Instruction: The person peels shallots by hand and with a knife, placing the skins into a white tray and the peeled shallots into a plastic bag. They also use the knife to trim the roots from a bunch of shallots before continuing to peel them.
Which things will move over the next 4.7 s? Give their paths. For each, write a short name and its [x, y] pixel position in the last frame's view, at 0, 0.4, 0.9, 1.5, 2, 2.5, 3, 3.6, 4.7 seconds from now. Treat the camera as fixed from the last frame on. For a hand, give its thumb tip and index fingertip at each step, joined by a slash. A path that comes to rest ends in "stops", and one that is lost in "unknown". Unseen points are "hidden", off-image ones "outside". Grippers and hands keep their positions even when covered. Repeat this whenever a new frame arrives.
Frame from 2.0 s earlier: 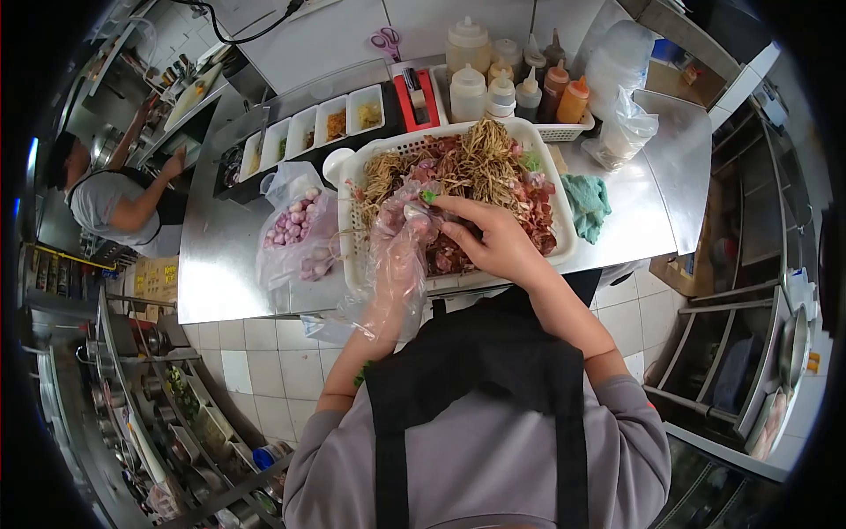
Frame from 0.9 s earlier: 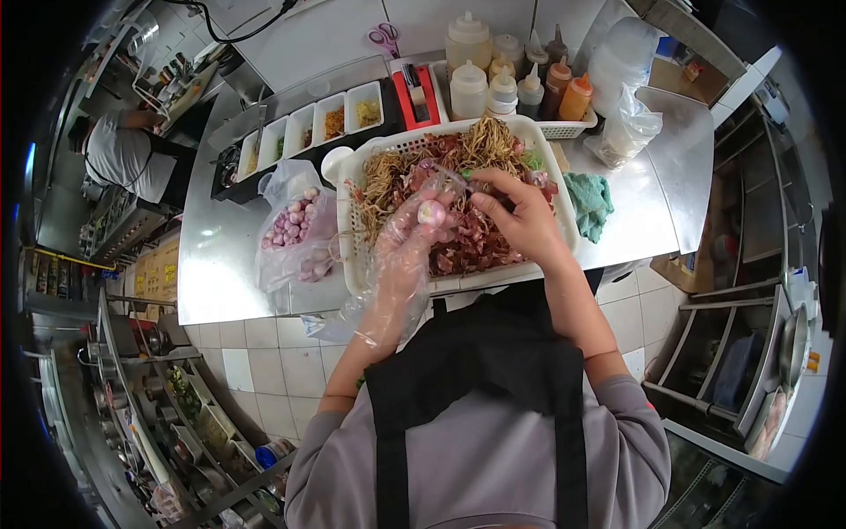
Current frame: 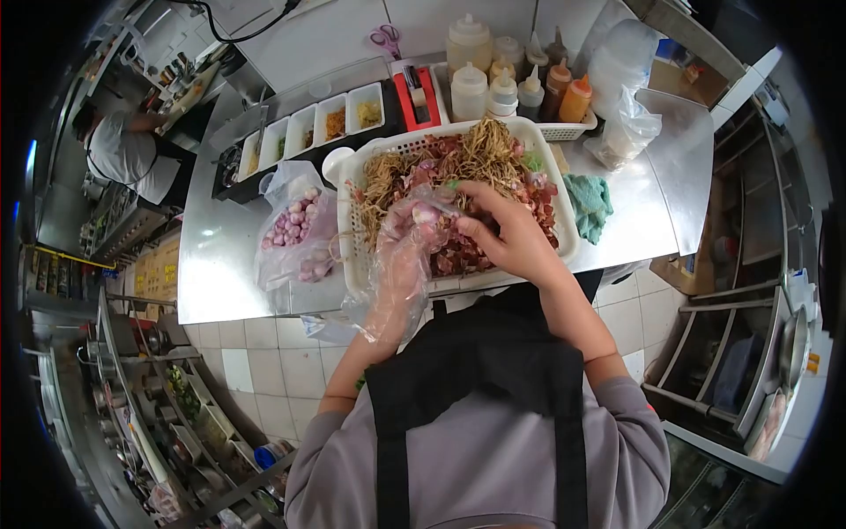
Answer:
small paring knife: [453, 200] [434, 218] [434, 199] [480, 200] [469, 216] [487, 199] [449, 187] [445, 190] [436, 220]
shallot: [424, 214] [418, 215] [441, 275] hidden hidden hidden [423, 201] [403, 195] [417, 214]
left hand: [432, 227]/[423, 203] [424, 222]/[420, 207] [420, 203]/[430, 193] [414, 239]/[416, 228] [411, 267]/[406, 258] [423, 273]/[413, 260] [416, 208]/[420, 184] [409, 205]/[406, 182] [419, 225]/[415, 196]
right hand: [467, 218]/[465, 194] [451, 235]/[447, 210] [455, 218]/[453, 200] [491, 208]/[501, 191] [483, 224]/[492, 212] [497, 213]/[505, 200] [463, 213]/[456, 187] [465, 211]/[461, 185] [454, 238]/[443, 203]

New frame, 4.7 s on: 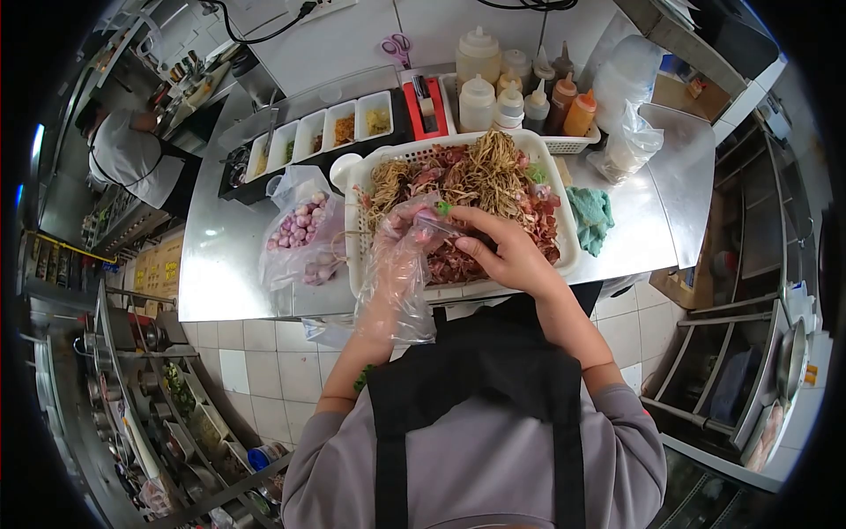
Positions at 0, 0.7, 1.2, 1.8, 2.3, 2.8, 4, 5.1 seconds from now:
small paring knife: [443, 227] [456, 221] [462, 221] [448, 235] [466, 223] [469, 204] [483, 241] [482, 135]
shallot: [426, 221] [439, 225] [440, 224] [440, 237] [444, 223] [443, 205] hidden hidden
bunch of shallots with dry stalks: [489, 168] [489, 168] [489, 168] [489, 168] [489, 168] [489, 168] [489, 168] [451, 188]
left hand: [426, 231]/[423, 204] [442, 240]/[437, 206] [447, 240]/[426, 183] [454, 248]/[462, 209] [448, 236]/[440, 205] [422, 219]/[431, 195] [364, 227]/[355, 206] [394, 181]/[388, 161]
right hand: [460, 245]/[451, 211] [468, 235]/[462, 221] [479, 237]/[474, 208] [477, 248]/[466, 231] [478, 233]/[472, 225] [483, 220]/[481, 207] [507, 252]/[496, 235] [502, 163]/[485, 138]

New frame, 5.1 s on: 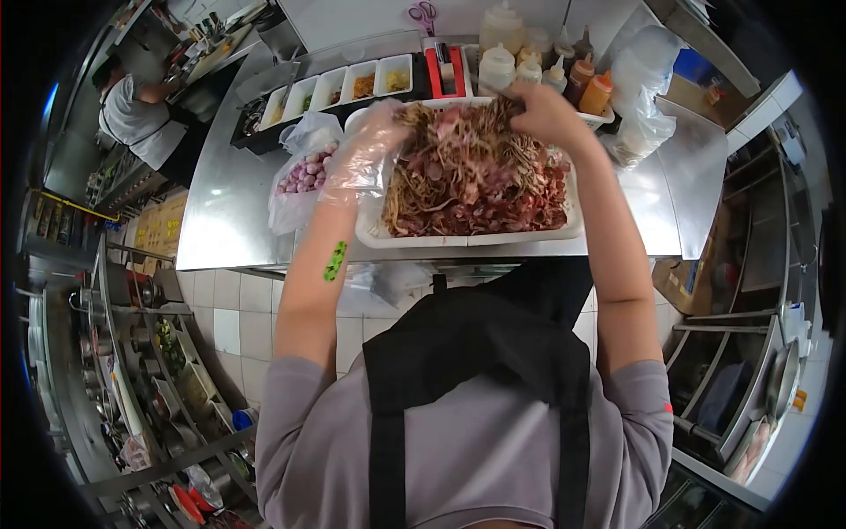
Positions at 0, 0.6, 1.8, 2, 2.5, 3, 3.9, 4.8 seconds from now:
small paring knife: [500, 93] [505, 58] [523, 100] [451, 143] hidden hidden [460, 124] [472, 135]
shallot: hidden hidden [421, 166] [415, 169] [422, 167] [414, 95] [434, 123] [456, 140]
bunch of shallots with dry stalks: [465, 140] [487, 121] [468, 129] [463, 126] [463, 126] [474, 146] [474, 156] [474, 156]
left hand: [410, 130]/[405, 112] [434, 107]/[422, 87] [442, 181]/[428, 173] [436, 177]/[421, 172] [435, 174]/[421, 165] [419, 89]/[423, 94] [425, 121]/[431, 110] [460, 149]/[459, 127]
right hand: [517, 120]/[502, 97] [529, 87]/[517, 58] [507, 130]/[525, 110] [483, 162]/[474, 154] [456, 198]/[457, 196] [467, 198]/[467, 198] [470, 147]/[465, 145] [471, 143]/[468, 137]

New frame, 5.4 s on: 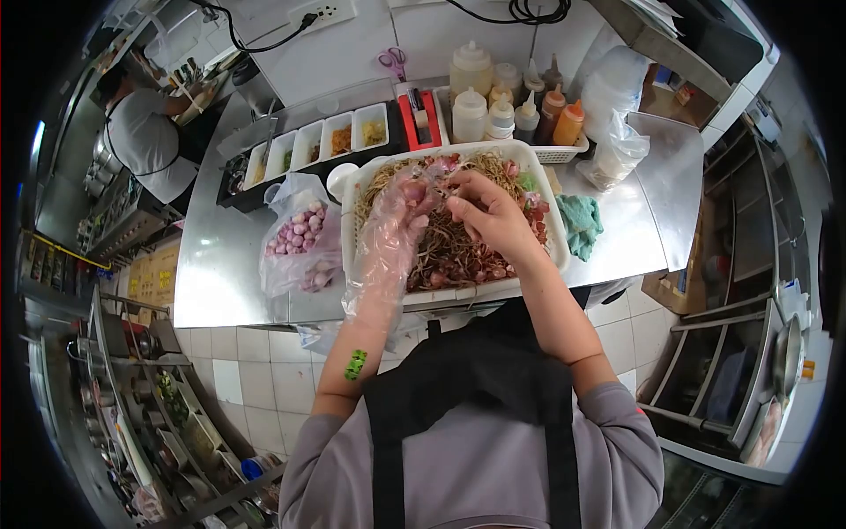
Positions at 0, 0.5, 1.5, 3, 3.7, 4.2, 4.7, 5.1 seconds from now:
small paring knife: [444, 192] [432, 208] [429, 189] [439, 204] [430, 215] [444, 217] [440, 207] [438, 202]
shallot: [414, 192] [424, 201] [422, 206] [430, 209] [426, 207] [428, 212] [440, 219] [433, 210]
left hand: [397, 196]/[410, 179] [424, 208]/[428, 192] [426, 201]/[426, 187] [431, 212]/[424, 190] [415, 210]/[423, 192] [420, 220]/[428, 200] [437, 221]/[445, 203] [425, 212]/[429, 197]
right hand: [448, 205]/[445, 190] [448, 223]/[442, 199] [437, 208]/[443, 204] [449, 220]/[445, 207] [451, 234]/[444, 201] [458, 237]/[447, 208] [459, 229]/[454, 215] [453, 222]/[453, 207]

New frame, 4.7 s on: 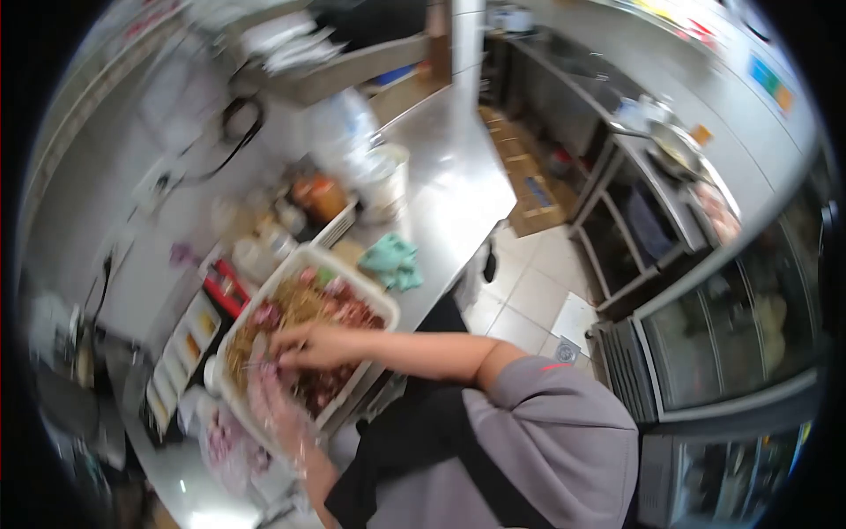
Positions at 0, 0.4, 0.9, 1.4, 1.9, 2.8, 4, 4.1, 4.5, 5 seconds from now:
small paring knife: [262, 361] [261, 356] [260, 358] [267, 374] [263, 360] [258, 384] [254, 379] [253, 378] [252, 350] [262, 347]
shallot: [268, 369] [262, 365] [258, 376] [263, 374] [255, 379] [250, 383] stops
left hand: [265, 374]/[265, 354] [256, 373]/[254, 357] [256, 377]/[251, 354] [273, 378]/[254, 363] [263, 381]/[246, 363] [255, 389]/[241, 381] [243, 391]/[235, 372] [243, 389]/[236, 370] [252, 388]/[236, 372] [252, 390]/[234, 379]
right hand: [285, 365]/[277, 358] [281, 362]/[272, 351] [276, 362]/[269, 354] [284, 375]/[265, 358] [279, 367]/[274, 365] [277, 386]/[255, 372] [269, 384]/[252, 370] [269, 382]/[253, 370] [265, 357]/[252, 343] [274, 358]/[261, 332]

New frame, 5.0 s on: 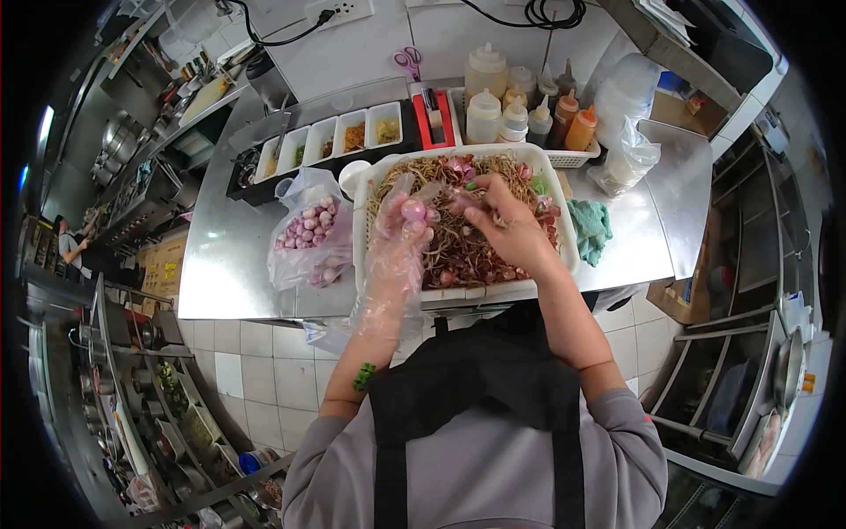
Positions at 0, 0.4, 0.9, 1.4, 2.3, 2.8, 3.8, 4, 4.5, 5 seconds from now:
small paring knife: [463, 194] [430, 222] [446, 205] [439, 213] [452, 203] [439, 221] [446, 210] [453, 211] [435, 220] [448, 204]
shallot: [414, 212] [420, 214] [427, 217] [434, 222] [425, 218] [431, 226] [434, 222] [426, 220] stops
left hand: [416, 221]/[403, 196] [422, 225]/[413, 200] [433, 228]/[422, 200] [445, 234]/[431, 203] [430, 226]/[422, 199] [437, 233]/[428, 205] [443, 237]/[427, 198] [435, 233]/[417, 195] [427, 230]/[420, 205] [421, 233]/[419, 201]
right hand: [467, 213]/[473, 182] [449, 239]/[440, 211] [460, 221]/[454, 202] [461, 233]/[448, 208] [467, 224]/[460, 201] [461, 236]/[447, 212] [462, 229]/[452, 208] [468, 225]/[462, 199] [455, 233]/[445, 214] [464, 216]/[453, 197]

